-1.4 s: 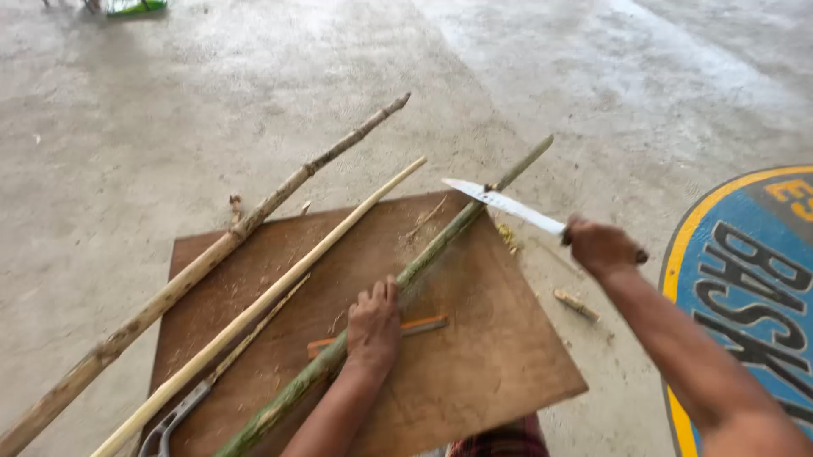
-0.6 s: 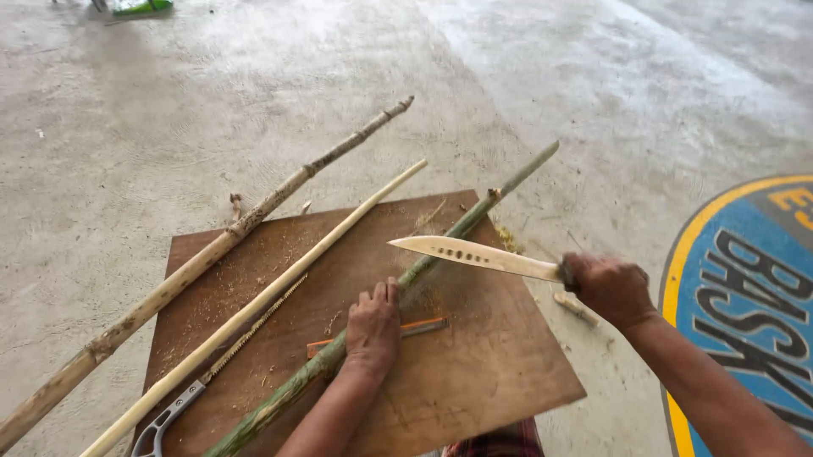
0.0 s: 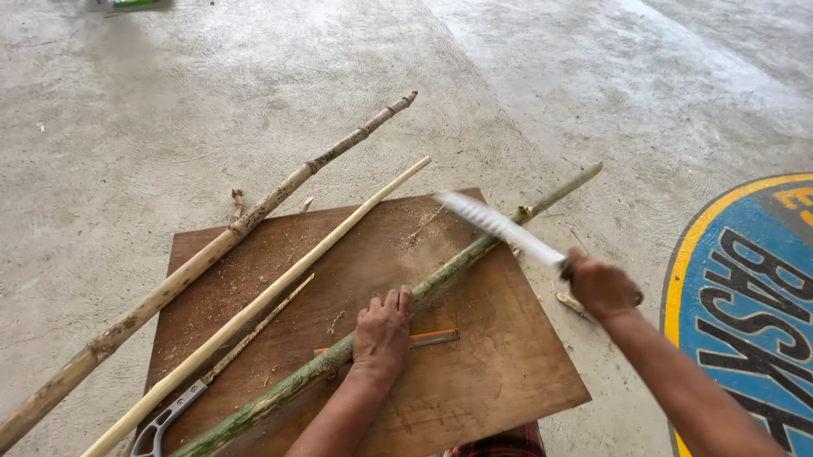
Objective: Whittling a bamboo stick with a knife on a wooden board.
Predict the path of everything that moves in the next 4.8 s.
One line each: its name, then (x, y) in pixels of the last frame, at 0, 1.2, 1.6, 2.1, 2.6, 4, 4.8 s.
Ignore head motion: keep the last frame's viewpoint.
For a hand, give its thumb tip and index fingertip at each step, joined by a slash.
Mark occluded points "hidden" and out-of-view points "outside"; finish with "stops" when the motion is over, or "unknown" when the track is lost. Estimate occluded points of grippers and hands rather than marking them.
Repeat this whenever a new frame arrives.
large knife with perforated blade: (527, 242) (524, 216) (525, 219) (584, 223) (555, 227) (574, 214) (515, 227)
green bamboo stick: (391, 310) (398, 308) (397, 306) (396, 309) (368, 305) (351, 315) (353, 315)
left hand: (405, 313)/(401, 289) (399, 322)/(411, 283) (413, 310)/(392, 278) (409, 315)/(400, 288) (352, 328)/(341, 304) (416, 290)/(380, 287) (417, 290)/(381, 290)
right hand: (562, 265)/(577, 268) (543, 268)/(550, 263) (545, 277)/(553, 273) (584, 246)/(584, 252) (558, 248)/(559, 259) (576, 235)/(576, 243) (521, 237)/(522, 248)

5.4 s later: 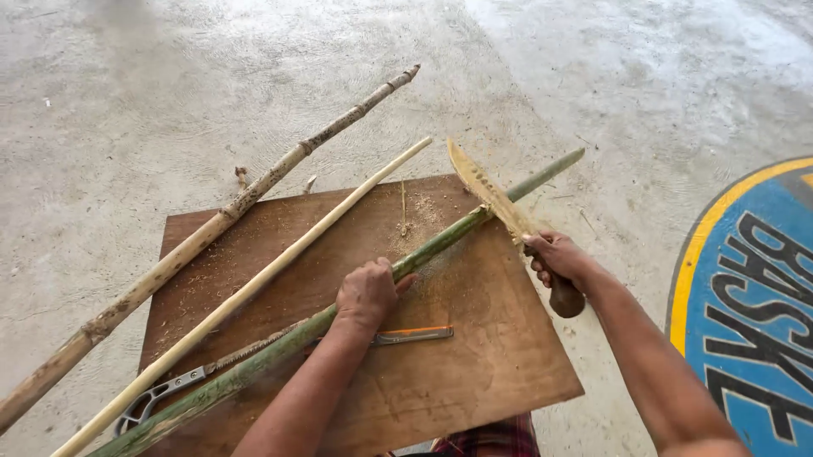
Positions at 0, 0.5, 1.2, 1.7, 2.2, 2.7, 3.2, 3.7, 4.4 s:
large knife with perforated blade: (516, 222) (514, 221) (515, 212) (532, 158) (534, 154) (504, 219) (468, 265) (490, 247) (504, 226)
left hand: (416, 277)/(381, 275) (417, 280)/(381, 279) (419, 272)/(386, 271) (417, 276)/(381, 275) (414, 271)/(382, 270) (417, 272)/(383, 271) (417, 270)/(385, 270) (419, 278)/(389, 271) (416, 270)/(396, 262)
right hand: (531, 235)/(534, 249) (535, 227)/(532, 240) (523, 232)/(528, 245) (531, 228)/(549, 198) (529, 225)/(540, 215) (518, 257)/(531, 233) (519, 289)/(526, 275) (510, 289)/(527, 274) (514, 271)/(544, 261)

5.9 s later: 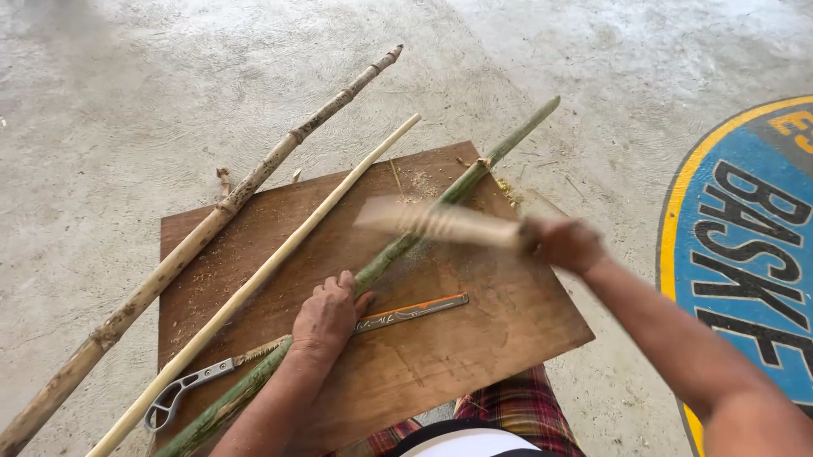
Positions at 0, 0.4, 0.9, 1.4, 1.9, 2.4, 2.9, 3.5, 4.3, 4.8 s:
large knife with perforated blade: (476, 228) (519, 184) (500, 203) (485, 210) (526, 189) (538, 200) (482, 223) (498, 208) (539, 182) (504, 202)
green bamboo stick: (361, 282) (369, 279) (369, 281) (379, 273) (385, 275) (392, 282) (388, 279) (389, 276) (402, 281) (399, 279)
left hand: (374, 296)/(344, 282) (381, 292)/(353, 284) (387, 289)/(359, 282) (392, 287)/(364, 279) (396, 282)/(370, 275) (401, 287)/(374, 279) (401, 289)/(374, 276) (407, 282)/(380, 270) (409, 291)/(388, 273) (411, 290)/(390, 272)
right hand: (525, 230)/(538, 217) (548, 208)/(557, 216) (548, 210)/(550, 211) (548, 221)/(553, 222) (559, 223)/(563, 224) (566, 232)/(573, 224) (538, 223)/(536, 221) (559, 209)/(561, 206) (578, 199)/(585, 201) (549, 217)/(554, 222)

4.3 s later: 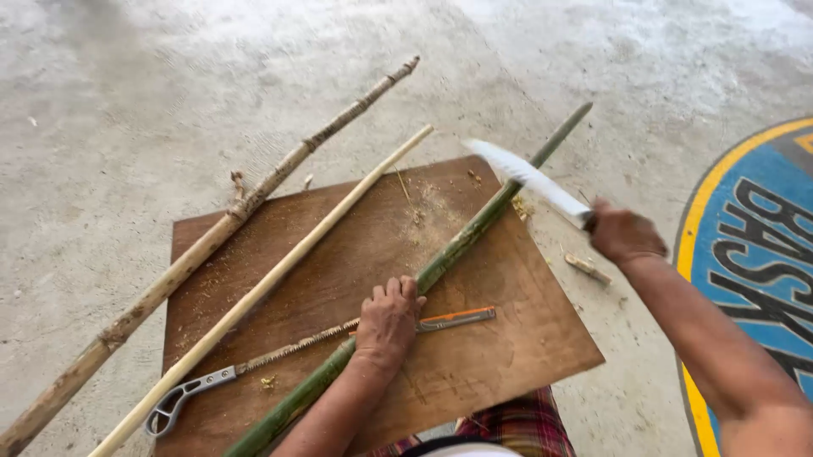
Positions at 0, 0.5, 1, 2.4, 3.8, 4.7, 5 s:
large knife with perforated blade: (555, 194) (518, 213) (526, 198) (535, 211) (551, 188) (570, 183) (573, 179)
green bamboo stick: (414, 289) (411, 287) (417, 287) (418, 288) (403, 276) stops
left hand: (421, 300)/(401, 281) (423, 299)/(402, 280) (424, 300)/(404, 282) (423, 304)/(407, 281) (420, 288)/(388, 283) (414, 284)/(381, 280) (414, 285)/(382, 281)
right hand: (595, 212)/(602, 215) (564, 230)/(570, 235) (568, 222)/(571, 217) (595, 221)/(597, 221) (576, 210)/(581, 219) (585, 189)/(580, 198) (570, 190)/(569, 209)

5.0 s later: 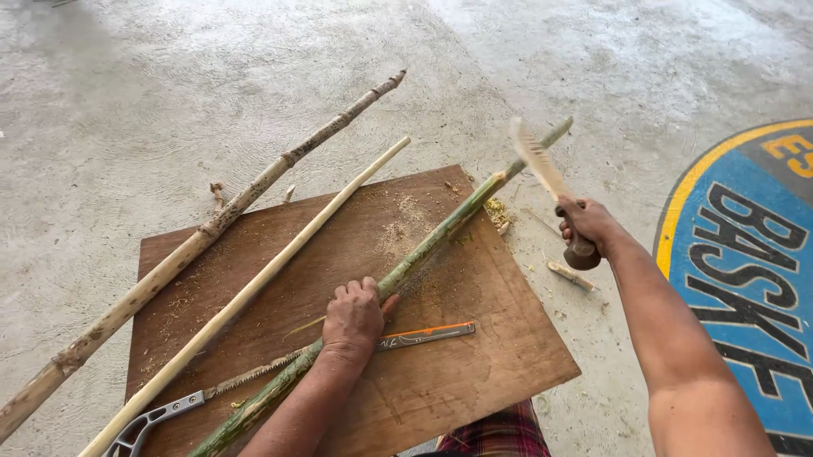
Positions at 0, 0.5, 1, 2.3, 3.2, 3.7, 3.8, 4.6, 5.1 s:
large knife with perforated blade: (555, 187) (502, 209) (553, 183) (552, 206) (538, 196) (529, 195) (499, 217) (540, 199) (491, 236)
pale peeled stick: (249, 288) (249, 288) (249, 288) (249, 288) (249, 288) (249, 288) (249, 288) (273, 292) (203, 356)
left hand: (398, 297)/(365, 293) (398, 298)/(365, 294) (400, 301)/(370, 295) (390, 293)/(369, 282) (391, 294)/(369, 282) (392, 295)/(370, 284) (393, 295)/(370, 284) (387, 286)/(360, 283) (384, 283)/(360, 284)
right hand: (552, 197)/(552, 216) (526, 218)/(526, 231) (554, 197)/(553, 208) (547, 220)/(546, 230) (541, 219)/(545, 227) (536, 209)/(537, 223) (514, 232)/(519, 241) (543, 208)/(548, 217) (510, 246)/(513, 254)

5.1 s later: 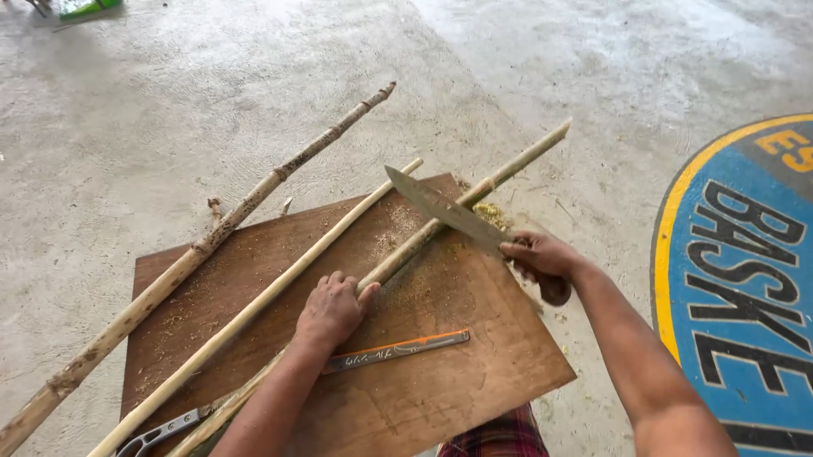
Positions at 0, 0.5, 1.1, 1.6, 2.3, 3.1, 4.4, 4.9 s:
large knife with perforated blade: (483, 234) (448, 232) (416, 230) (417, 219) (420, 215) (410, 202) (406, 205) (411, 200)
green bamboo stick: (362, 288) (337, 310) (313, 330) (309, 330) (319, 327) (304, 312) (304, 316) (306, 321)
hand saw with gray handle: (207, 410) (207, 410) (207, 410) (207, 410) (256, 453) (273, 451) stops
pale peeled stick: (259, 303) (259, 303) (259, 303) (259, 303) (259, 303) (223, 354) (227, 354) (232, 344)
left hand: (377, 288)/(354, 291) (367, 276)/(352, 284) (313, 325)/(307, 307) (230, 440)/(187, 396) (236, 430)/(209, 410) (225, 400)/(200, 373) (185, 393)/(183, 377) (217, 362)/(211, 365)
right hand: (502, 243)/(507, 250) (465, 254)/(473, 213) (420, 275)/(433, 221) (418, 262)/(434, 212) (427, 253)/(440, 216) (407, 249)/(428, 204) (404, 250)/(425, 203) (410, 249)/(430, 221)

